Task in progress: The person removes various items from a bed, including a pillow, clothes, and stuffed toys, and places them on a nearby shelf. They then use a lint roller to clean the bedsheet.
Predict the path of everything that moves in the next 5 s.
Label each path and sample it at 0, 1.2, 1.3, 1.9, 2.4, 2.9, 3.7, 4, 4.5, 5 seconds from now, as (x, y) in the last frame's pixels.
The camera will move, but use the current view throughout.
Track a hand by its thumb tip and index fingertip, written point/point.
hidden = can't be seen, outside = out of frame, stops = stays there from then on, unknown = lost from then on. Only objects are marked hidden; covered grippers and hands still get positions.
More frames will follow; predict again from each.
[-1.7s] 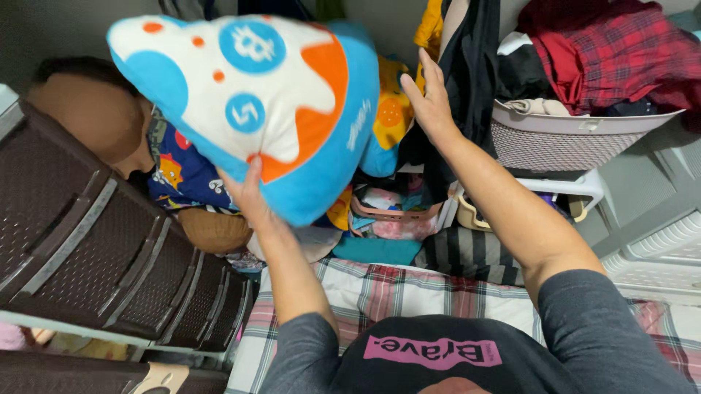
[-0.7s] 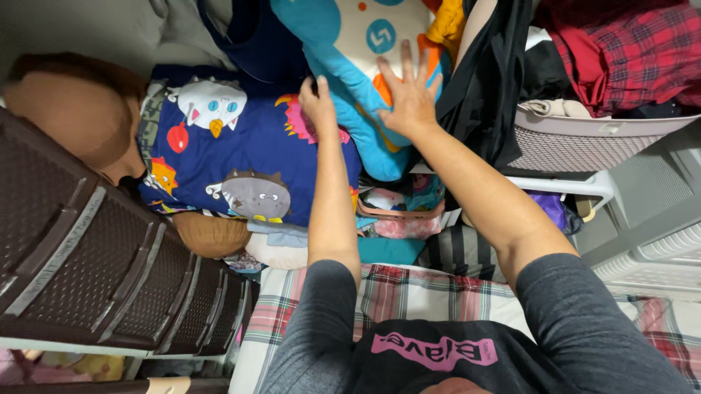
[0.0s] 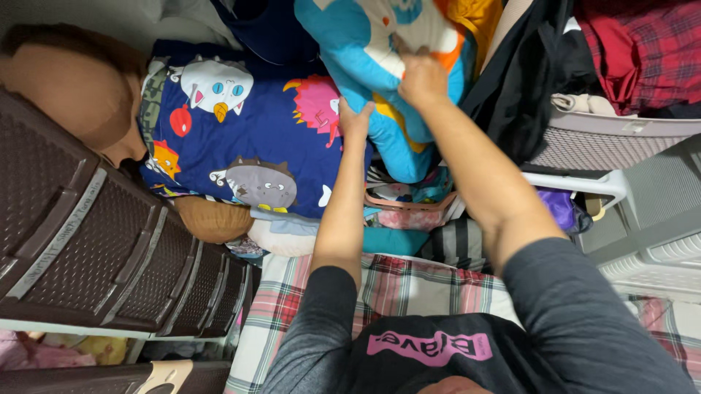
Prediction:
blue, white and orange Bitcoin pillow: (386, 38) (383, 34) (383, 29) (464, 79) hidden hidden hidden hidden hidden hidden
left hand: (371, 105)/(347, 92) (395, 81)/(378, 50) (394, 83)/(373, 56) (534, 199)/(544, 159) (681, 355)/(696, 324) outside outside outside unknown
right hand: (408, 78)/(394, 34) (388, 93)/(404, 55) (389, 88)/(405, 55) (543, 197)/(543, 166) (680, 352)/outside outside outside outside unknown

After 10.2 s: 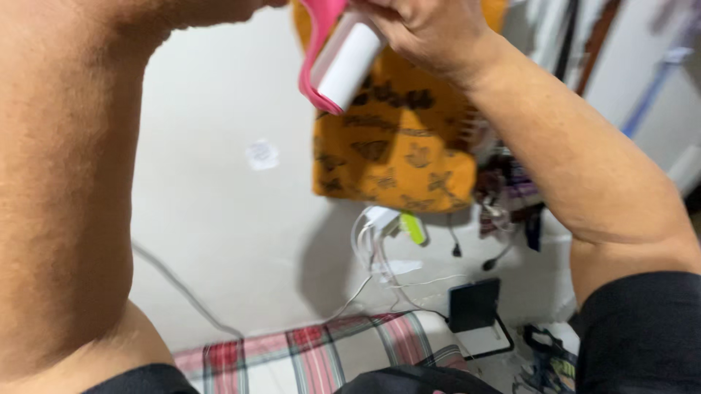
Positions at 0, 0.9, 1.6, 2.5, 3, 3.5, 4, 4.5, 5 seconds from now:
pink lint roller: (337, 57) outside outside outside outside hidden hidden hidden hidden
left hand: (283, 85)/(272, 52) outside outside outside outside outside outside outside unknown

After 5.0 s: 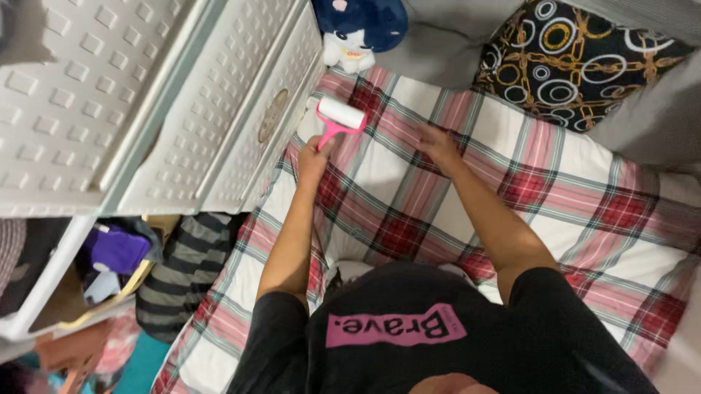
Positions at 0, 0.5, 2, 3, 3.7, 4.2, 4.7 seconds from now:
pink lint roller: (338, 120) (349, 133) (327, 106) (278, 218) (357, 169) (415, 94) (369, 185)
left hand: (331, 143)/(328, 143) (343, 147)/(335, 145) (324, 120)/(315, 117) (278, 230)/(268, 229) (354, 181)/(344, 171) (412, 108)/(400, 104) (367, 191)/(361, 185)
right hand: (418, 147)/(418, 125) (384, 119)/(384, 98) (368, 138)/(374, 116) (367, 178)/(365, 155) (419, 158)/(427, 136) (439, 144)/(449, 130) (447, 143)/(454, 132)

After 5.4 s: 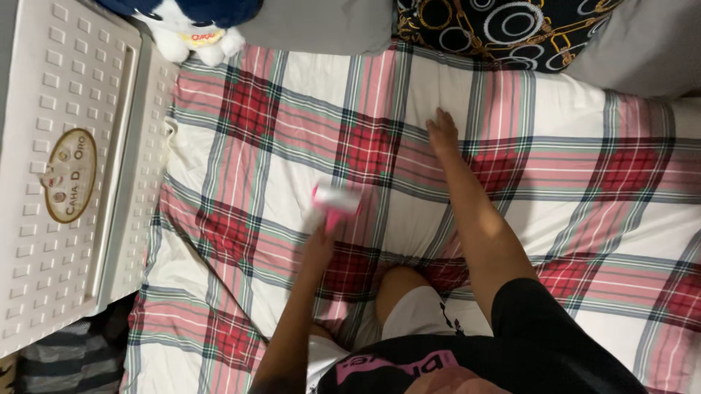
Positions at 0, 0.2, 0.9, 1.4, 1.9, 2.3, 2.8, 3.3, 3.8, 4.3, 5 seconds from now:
pink lint roller: (335, 204) (349, 170) (338, 252) (313, 169) (267, 137) (249, 256) (237, 104) (185, 199) (182, 220) (191, 211) (251, 250)
left hand: (334, 222)/(325, 212) (343, 197)/(340, 187) (331, 258)/(324, 244) (312, 192)/(308, 187) (262, 158)/(261, 151) (241, 272)/(238, 263) (233, 121)/(234, 123) (182, 224)/(182, 223) (180, 238)/(176, 233) (189, 234)/(196, 227) (236, 265)/(246, 265)
right hand: (427, 118)/(438, 106) (430, 121)/(443, 107) (439, 125)/(453, 111) (380, 152)/(386, 128) (334, 169)/(336, 146) (292, 167)/(287, 149) (280, 176)/(284, 145) (263, 203)/(254, 168) (264, 220)/(255, 180) (268, 225)/(264, 195) (316, 228)/(325, 200)

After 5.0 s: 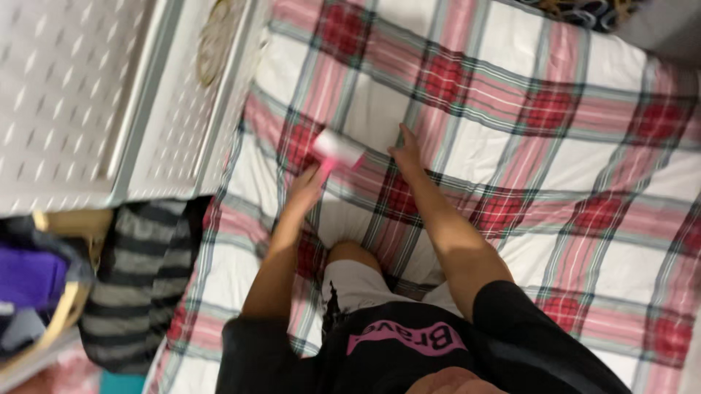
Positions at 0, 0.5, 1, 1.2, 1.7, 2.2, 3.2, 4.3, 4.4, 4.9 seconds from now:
pink lint roller: (336, 154) (388, 139) (476, 62) (499, 34) (454, 165) (544, 8) (559, 135) (574, 142) (579, 115) (538, 136)
left hand: (323, 165)/(328, 171) (382, 158)/(382, 154) (456, 95)/(455, 88) (479, 96)/(478, 75) (430, 124)/(428, 107) (456, 101)/(457, 86) (516, 87)/(521, 79) (522, 97)/(526, 88) (521, 98)/(526, 88) (491, 96)/(495, 83)
right hand: (389, 147)/(401, 120) (411, 159)/(413, 152) (460, 88)/(455, 88) (490, 51)/(481, 55) (463, 173)/(459, 174) (539, 29)/(527, 34) (557, 153)/(547, 153) (573, 167)/(566, 169) (575, 146)/(568, 149) (546, 156)/(534, 153)

